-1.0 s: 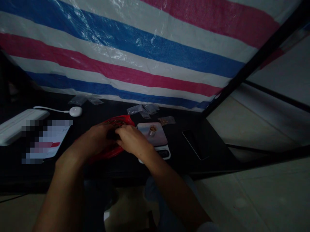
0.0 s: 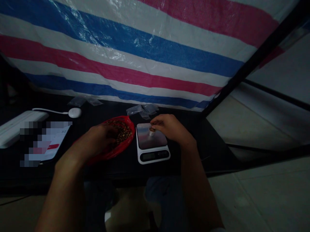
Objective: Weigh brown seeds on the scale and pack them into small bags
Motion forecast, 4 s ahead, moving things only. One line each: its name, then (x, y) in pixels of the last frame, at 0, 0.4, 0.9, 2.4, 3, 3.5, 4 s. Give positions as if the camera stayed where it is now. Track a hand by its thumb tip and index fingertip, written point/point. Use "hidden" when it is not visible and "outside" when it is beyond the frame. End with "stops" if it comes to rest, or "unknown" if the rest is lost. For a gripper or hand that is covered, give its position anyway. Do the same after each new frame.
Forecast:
right hand: (153, 127)/(148, 127) (154, 129)/(147, 129) (154, 127)/(147, 122) (158, 134)/(155, 136) (157, 126)/(153, 127) (155, 124)/(149, 125) (157, 122)/(152, 121)

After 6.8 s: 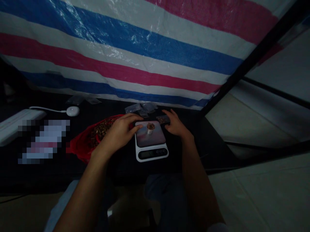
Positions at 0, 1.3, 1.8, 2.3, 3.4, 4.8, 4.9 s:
small clear zip bag: hidden (140, 122) (140, 129) (140, 130) (140, 126) (128, 121) (128, 121)
left hand: (142, 124)/(145, 120) (147, 125)/(142, 111) (140, 136)/(139, 125) (143, 134)/(142, 127) (143, 132)/(144, 123) (134, 120)/(129, 111) (135, 120)/(129, 111)
right hand: (167, 126)/(160, 111) (140, 121)/(138, 113) (156, 133)/(153, 123) (152, 131)/(150, 125) (145, 124)/(141, 117) (145, 159)/(141, 159) (145, 161)/(139, 162)

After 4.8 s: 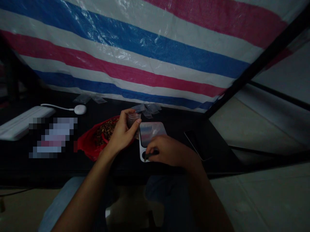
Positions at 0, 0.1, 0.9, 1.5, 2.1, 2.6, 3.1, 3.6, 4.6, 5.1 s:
red plastic bag of brown seeds: (100, 137) (100, 137) (100, 137) (100, 137) (100, 137) (100, 137) (100, 137) (100, 137) (116, 137) (110, 134)
small clear zip bag: (134, 121) (134, 121) (145, 128) (149, 129) (147, 129) (146, 129) (146, 130) (126, 114) hidden hidden
left hand: (140, 120)/(135, 112) (140, 120)/(134, 111) (150, 132)/(147, 113) (148, 125)/(146, 121) (140, 119)/(140, 123) (144, 120)/(143, 124) (147, 123)/(146, 127) (121, 110)/(119, 113) (115, 120)/(116, 122) (106, 111)/(108, 113)
right hand: (150, 159)/(146, 159) (149, 161)/(143, 161) (155, 125)/(152, 126) (156, 123)/(155, 127) (155, 124)/(154, 127) (153, 125)/(153, 128) (150, 125)/(149, 128) (171, 117)/(172, 119) (139, 122)/(137, 118) (136, 116)/(133, 114)

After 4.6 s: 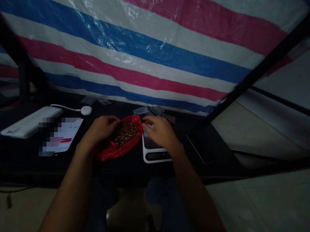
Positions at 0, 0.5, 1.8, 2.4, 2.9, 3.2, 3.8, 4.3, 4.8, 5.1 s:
left hand: (120, 121)/(121, 123) (112, 112)/(114, 114) (120, 135)/(124, 134) (122, 133)/(127, 134) (122, 133)/(127, 133) (122, 134)/(128, 134) (131, 132)/(135, 133) (156, 129)/(159, 128) (160, 131)/(167, 131) (157, 128)/(161, 127)
right hand: (143, 123)/(141, 120) (141, 118)/(137, 116) (127, 130)/(122, 134) (159, 124)/(156, 125) (161, 127)/(157, 126) (159, 127)/(156, 127) (157, 124)/(155, 126) (167, 123)/(163, 123) (162, 126)/(159, 126) (163, 126)/(160, 126)

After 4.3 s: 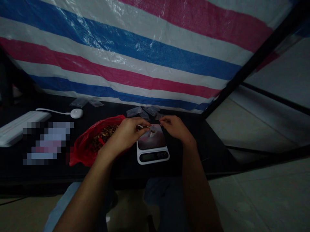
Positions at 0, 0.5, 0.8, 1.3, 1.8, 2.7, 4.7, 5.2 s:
left hand: (149, 129)/(152, 129) (154, 131)/(161, 131) (150, 128)/(155, 127) (120, 141)/(125, 136) (115, 136)/(116, 134) (153, 128)/(157, 127) (118, 135)/(122, 135) (122, 131)/(128, 131)
right hand: (160, 122)/(156, 123) (156, 126)/(153, 126) (156, 126)/(154, 126) (167, 137)/(167, 139) (167, 139)/(167, 141) (164, 126)/(164, 129) (153, 128)/(151, 130) (160, 122)/(158, 124)

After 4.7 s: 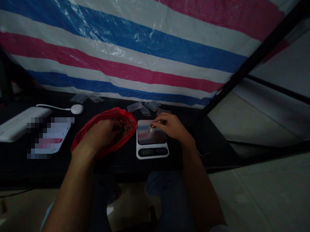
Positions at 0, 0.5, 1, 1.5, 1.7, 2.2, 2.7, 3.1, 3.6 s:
left hand: (119, 130)/(124, 130) (123, 126)/(128, 127) (155, 125)/(160, 127) (155, 125)/(162, 123) (156, 124)/(161, 122) (116, 131)/(122, 128) (117, 134)/(122, 132) (122, 126)/(126, 127) (154, 124)/(160, 125)
right hand: (154, 123)/(152, 125) (161, 116)/(159, 119) (177, 115)/(175, 111) (194, 129)/(192, 119) (189, 127)/(184, 121) (165, 131)/(162, 131) (154, 123)/(152, 126) (160, 118)/(157, 119) (161, 119)/(158, 120)

